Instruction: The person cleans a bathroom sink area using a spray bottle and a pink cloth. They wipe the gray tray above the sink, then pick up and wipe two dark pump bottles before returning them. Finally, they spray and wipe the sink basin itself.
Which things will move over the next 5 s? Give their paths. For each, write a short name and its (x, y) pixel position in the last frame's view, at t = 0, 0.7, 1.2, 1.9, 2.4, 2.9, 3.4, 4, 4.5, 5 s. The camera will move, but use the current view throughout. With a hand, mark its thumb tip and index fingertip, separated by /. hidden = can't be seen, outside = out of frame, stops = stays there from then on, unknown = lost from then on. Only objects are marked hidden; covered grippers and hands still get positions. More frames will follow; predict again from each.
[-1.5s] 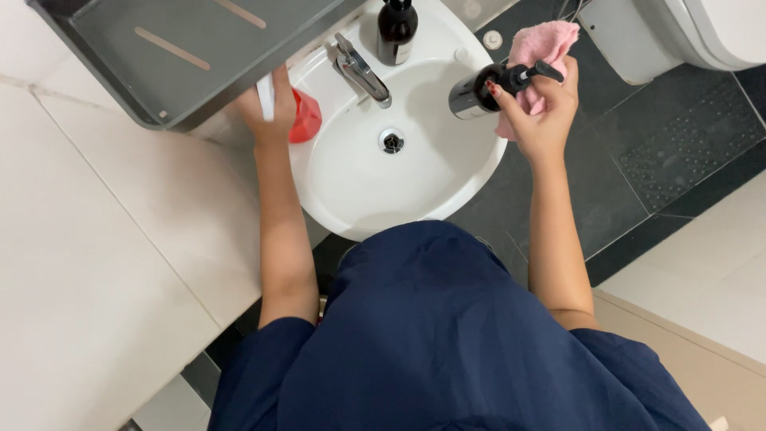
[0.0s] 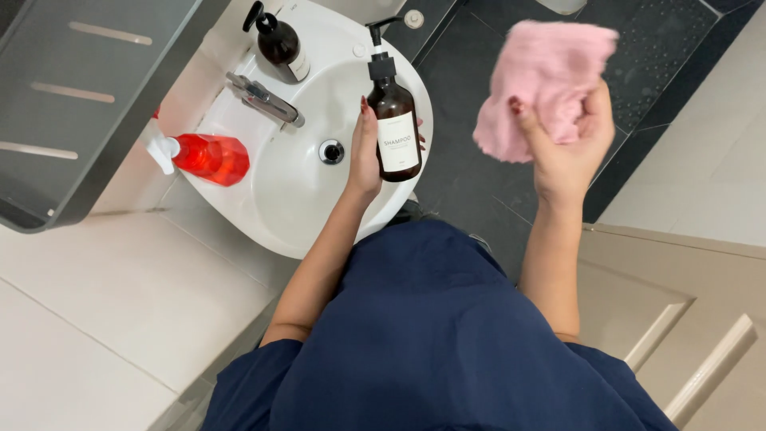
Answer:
dark brown shampoo pump bottle: (394, 123) (408, 97) (390, 105) (391, 123) (380, 97) (384, 104) (384, 96) (405, 118) (410, 102) (412, 97)
pink cloth: (545, 84) (434, 74) (415, 103) (424, 66) (416, 92) (407, 79) (427, 77) (385, 56) (344, 182) (390, 41)
left hand: (369, 109)/(402, 105) (381, 103)/(399, 81) (363, 99)/(394, 111) (349, 96)/(379, 81) (351, 99)/(370, 100) (338, 91)/(353, 67) (397, 109)/(354, 67) (415, 124)/(375, 74) (432, 127)/(387, 67) (434, 120)/(383, 58)
right hand: (513, 110)/(572, 57) (429, 125)/(434, 84) (396, 121)/(426, 66) (424, 74)/(396, 71) (398, 100)/(393, 75) (417, 70)/(380, 68) (422, 83)/(396, 81) (430, 57)/(397, 50) (442, 108)/(412, 82) (460, 51)/(402, 26)

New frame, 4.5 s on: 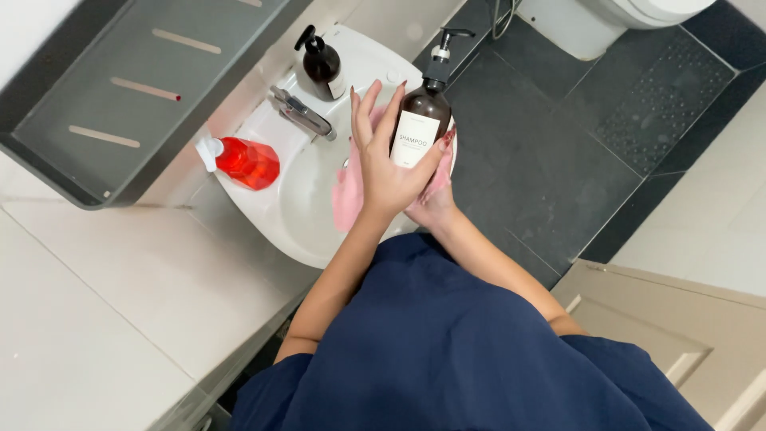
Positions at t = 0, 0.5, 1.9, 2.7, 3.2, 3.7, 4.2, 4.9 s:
dark brown shampoo pump bottle: (421, 123) (424, 118) (357, 102) (398, 142) (404, 162) (377, 139) (350, 89) (363, 104)
pink cloth: (351, 194) (407, 66) (375, 142) (434, 82) (415, 95) (427, 100) (367, 119) (395, 131)
left hand: (441, 148)/(402, 89) (444, 141)/(401, 81) (318, 120)/(349, 87) (364, 132)/(388, 121) (362, 138)/(415, 136) (320, 134)/(377, 111) (301, 144)/(346, 97) (419, 155)/(342, 86)
right hand: (450, 131)/(424, 104) (472, 79)/(419, 53) (369, 174)/(375, 128) (491, 61)/(420, 48) (423, 78)/(403, 79) (441, 95)/(414, 101) (356, 164)/(337, 128) (367, 147)/(396, 92)

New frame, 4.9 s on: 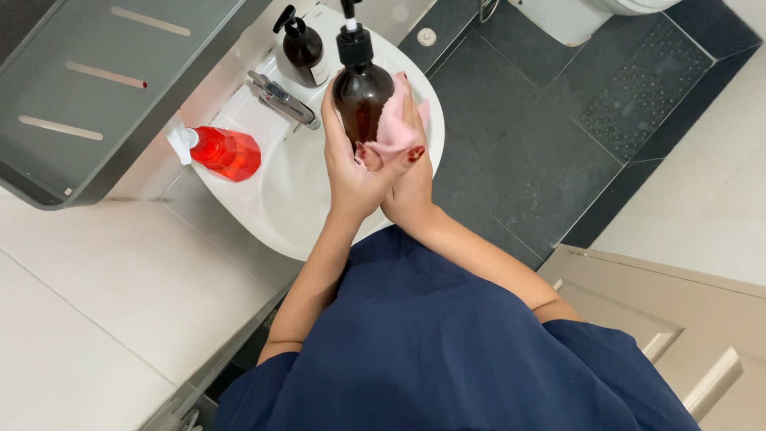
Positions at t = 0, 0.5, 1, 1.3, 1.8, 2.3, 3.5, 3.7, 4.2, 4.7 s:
dark brown shampoo pump bottle: (363, 98) (393, 116) (386, 112) (377, 97) (399, 119) (357, 91) (384, 136) (366, 107) (395, 142) (375, 37)
pink cloth: (395, 126) (425, 112) (423, 130) (419, 122) (433, 130) (421, 149) (416, 105) (410, 126) (424, 152) (395, 145)
left hand: (420, 150)/(341, 79) (445, 180)/(384, 86) (403, 117)/(369, 74) (390, 116)/(382, 91) (442, 129)/(395, 83) (397, 102)/(353, 70) (417, 168)/(380, 98) (377, 133)/(349, 78) (434, 172)/(384, 113) (416, 71)/outside
right hand: (367, 142)/(396, 86) (426, 87)/(407, 69) (431, 108)/(400, 99) (412, 120)/(416, 101) (407, 86)/(377, 98) (436, 128)/(419, 123) (420, 115)/(403, 104) (393, 141)/(394, 115) (423, 122)/(381, 119) (410, 124)/(392, 131)

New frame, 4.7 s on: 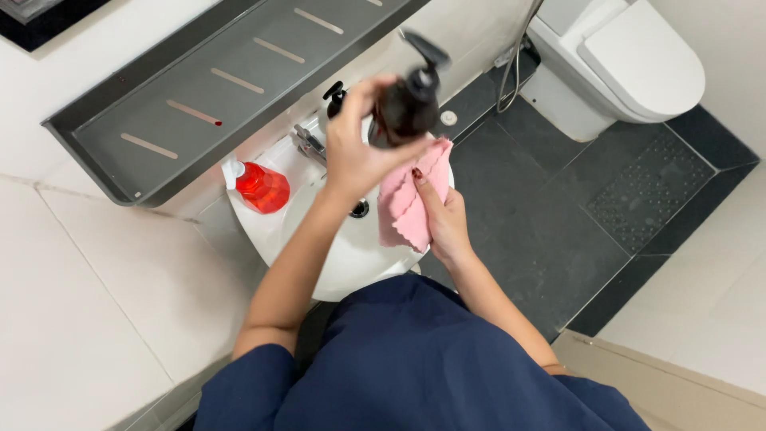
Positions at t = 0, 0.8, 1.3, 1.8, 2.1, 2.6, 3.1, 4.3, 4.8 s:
dark brown shampoo pump bottle: (405, 110) outside outside outside stops
dark brown pump bottle: (337, 105) (337, 105) (337, 105) (337, 105) (337, 105) (337, 105) (337, 105) (331, 119) (316, 90)
pink cloth: (410, 195) (431, 192) (425, 191) (427, 193) (425, 192) (427, 202) (414, 215) (409, 252) (513, 278)
left hand: (434, 137)/(389, 75) outside outside outside outside (397, 26)/outside (332, 188)/(326, 183) (351, 122)/(315, 107) (341, 93)/(300, 76)
right hand: (425, 179)/(408, 183) (446, 177)/(433, 175) (437, 174)/(425, 173) (441, 175)/(428, 172) (439, 176)/(426, 174) (439, 184)/(427, 181) (424, 190)/(412, 192) (417, 276)/(373, 225) unknown

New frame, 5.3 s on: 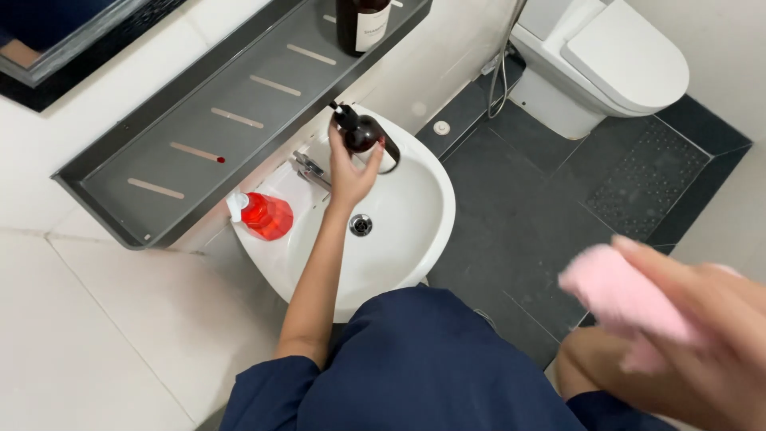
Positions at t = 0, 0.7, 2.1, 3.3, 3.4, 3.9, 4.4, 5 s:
dark brown pump bottle: (369, 139) (394, 149) (385, 187) (403, 204) (409, 213) (410, 221) (405, 222) (417, 237)
pink cloth: (628, 299) (390, 182) (408, 170) (417, 163) (426, 147) (431, 169) (453, 165) (467, 163)
left hand: (378, 144)/(339, 111) (387, 168)/(396, 162) (355, 168)/(384, 158) (393, 185)/(405, 179) (390, 189)/(401, 177) (434, 227)/(412, 200) (366, 203)/(418, 219) (425, 237)/(436, 217)
right hand: (678, 286)/(659, 232) (392, 200)/(398, 162) (419, 166)/(388, 158) (416, 168)/(438, 129) (422, 154)/(410, 149) (412, 167)/(405, 165) (450, 156)/(415, 161) (451, 164)/(451, 155)

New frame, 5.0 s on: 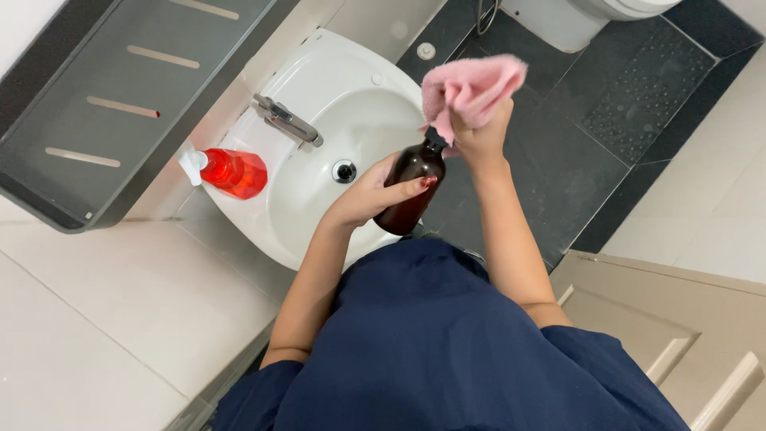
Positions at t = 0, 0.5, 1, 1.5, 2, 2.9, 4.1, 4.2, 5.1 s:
dark brown pump bottle: (413, 183) (397, 154) (410, 134) (408, 132) (405, 136) (408, 119) (403, 200) (403, 191) (245, 33)
pink cloth: (470, 89) (540, 91) (461, 91) (451, 111) (453, 112) (441, 133) (396, 103) (402, 94) (447, 82)
left hand: (423, 181)/(434, 157) (398, 149)/(410, 134) (401, 122)/(410, 114) (373, 105)/(370, 83) (383, 134)/(394, 106) (445, 136)/(400, 84) (384, 206)/(435, 190) (397, 194)/(437, 180) (295, 54)/outside
right hand: (451, 91)/(450, 80) (433, 128)/(431, 97) (456, 103)/(424, 86) (451, 105)/(411, 87) (443, 119)/(422, 102) (438, 116)/(415, 103) (408, 138)/(383, 71) (402, 121)/(388, 73) (463, 59)/(442, 50)

